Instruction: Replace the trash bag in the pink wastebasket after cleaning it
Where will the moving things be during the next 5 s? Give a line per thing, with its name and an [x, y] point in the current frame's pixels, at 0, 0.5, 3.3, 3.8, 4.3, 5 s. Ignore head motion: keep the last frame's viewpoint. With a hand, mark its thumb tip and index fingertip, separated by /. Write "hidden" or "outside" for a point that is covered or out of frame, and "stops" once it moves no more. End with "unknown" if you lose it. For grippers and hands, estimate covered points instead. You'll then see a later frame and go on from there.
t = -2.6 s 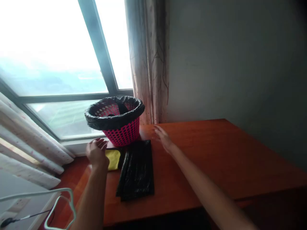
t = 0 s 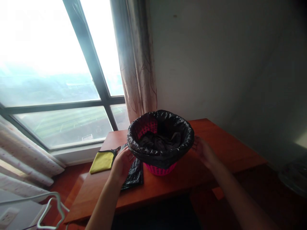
black trash bag with red drawstring: [161, 137] [161, 138] [159, 130] stops
right hand: [194, 137]/[191, 138] [193, 139]/[191, 141] [178, 119]/[178, 119] [176, 117]/[178, 118] [175, 109]/[176, 107] [178, 110]/[177, 109]

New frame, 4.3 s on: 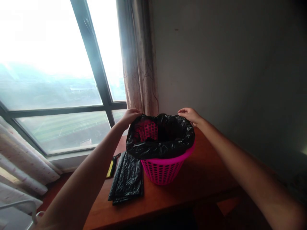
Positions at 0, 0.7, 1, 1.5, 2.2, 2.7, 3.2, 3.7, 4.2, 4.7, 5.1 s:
left hand: [144, 114]/[142, 115] [139, 116]/[140, 116] [144, 116]/[145, 115] [138, 113]/[138, 110] [130, 128]/[133, 130] [127, 134]/[128, 133] [131, 114]/[131, 112] [121, 138]/[136, 127] [121, 155]/[136, 144] [129, 138]/[135, 135] [121, 115]/[122, 112]
right hand: [177, 115]/[178, 113] [181, 116]/[180, 115] [175, 116]/[175, 117] [180, 116]/[177, 111] [190, 122]/[191, 127] [192, 130]/[194, 131] [193, 120]/[196, 122] [187, 148]/[180, 142] [183, 149]/[177, 148] [189, 135]/[183, 137] [204, 114]/[202, 118]

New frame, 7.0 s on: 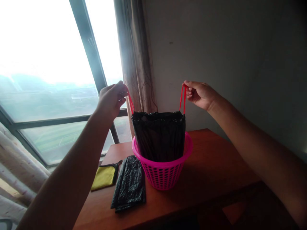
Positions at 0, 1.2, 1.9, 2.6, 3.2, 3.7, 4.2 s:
black trash bag with red drawstring: [159, 135] [163, 143] [163, 140] [164, 145] stops
left hand: [125, 83]/[125, 88] [174, 122]/[172, 121] [167, 111]/[169, 111] [168, 120]/[168, 126] [164, 115]/[163, 124] [163, 125]/[163, 124] [155, 126]/[159, 120]
right hand: [184, 82]/[185, 84] [163, 75]/[165, 72] [162, 84]/[162, 80] [162, 112]/[161, 111] [162, 122]/[163, 118] [165, 119]/[165, 121] [164, 122]/[164, 123]

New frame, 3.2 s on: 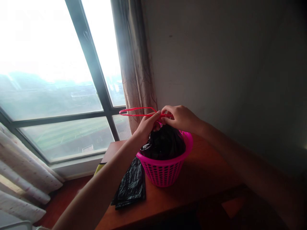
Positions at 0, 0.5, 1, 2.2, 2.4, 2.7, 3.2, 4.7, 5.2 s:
left hand: [163, 112]/[162, 121] [162, 123]/[163, 121] [153, 123]/[158, 118] [158, 122]/[160, 118] [146, 110]/[153, 114] [140, 107]/[146, 111] [139, 108]/[144, 113] [141, 130]/[145, 132] [128, 142]/[128, 136]
right hand: [161, 120]/[162, 115] [164, 116]/[164, 118] [163, 119]/[163, 121] [161, 122]/[161, 124] [160, 121]/[164, 124] [168, 115]/[169, 118] [174, 114]/[174, 117] [186, 131]/[184, 131] [163, 141]/[151, 123]

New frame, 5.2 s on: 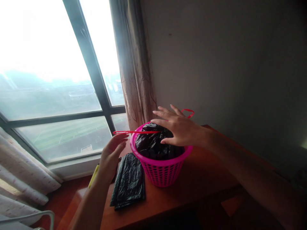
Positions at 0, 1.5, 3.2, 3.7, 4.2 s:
black trash bag with red drawstring: [157, 142] [161, 136] [208, 144] [209, 143] [205, 142]
right hand: [163, 141]/[151, 123] [159, 117]/[161, 119] [207, 131]/[203, 131] [203, 131]/[201, 128] [195, 156]/[194, 147]

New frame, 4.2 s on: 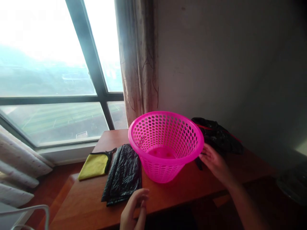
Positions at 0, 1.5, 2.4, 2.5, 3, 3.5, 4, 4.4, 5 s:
pink perforated wastebasket: [165, 147] [165, 147] [165, 147] [165, 147] [165, 147] [165, 147] [161, 133] [163, 137] [164, 137]
yellow cloth with dark trim: [95, 165] [92, 167] [153, 195] [154, 195] [222, 128] [171, 148] [170, 148] [164, 150] [163, 149]
left hand: [145, 202]/[147, 193] [81, 174]/[80, 177] [141, 185]/[138, 184] [143, 185]/[140, 185] [157, 189]/[159, 193] [158, 186]/[161, 189] [147, 146]/[148, 146] [149, 146]/[147, 146] [151, 146]/[149, 148]
right hand: [199, 153]/[198, 143] [182, 167]/[182, 160] [179, 203]/[155, 196] [172, 204]/[159, 194] [224, 146]/[225, 133] [188, 157]/[175, 147] [175, 153]/[172, 145] [164, 157]/[168, 149] [160, 155]/[166, 149]

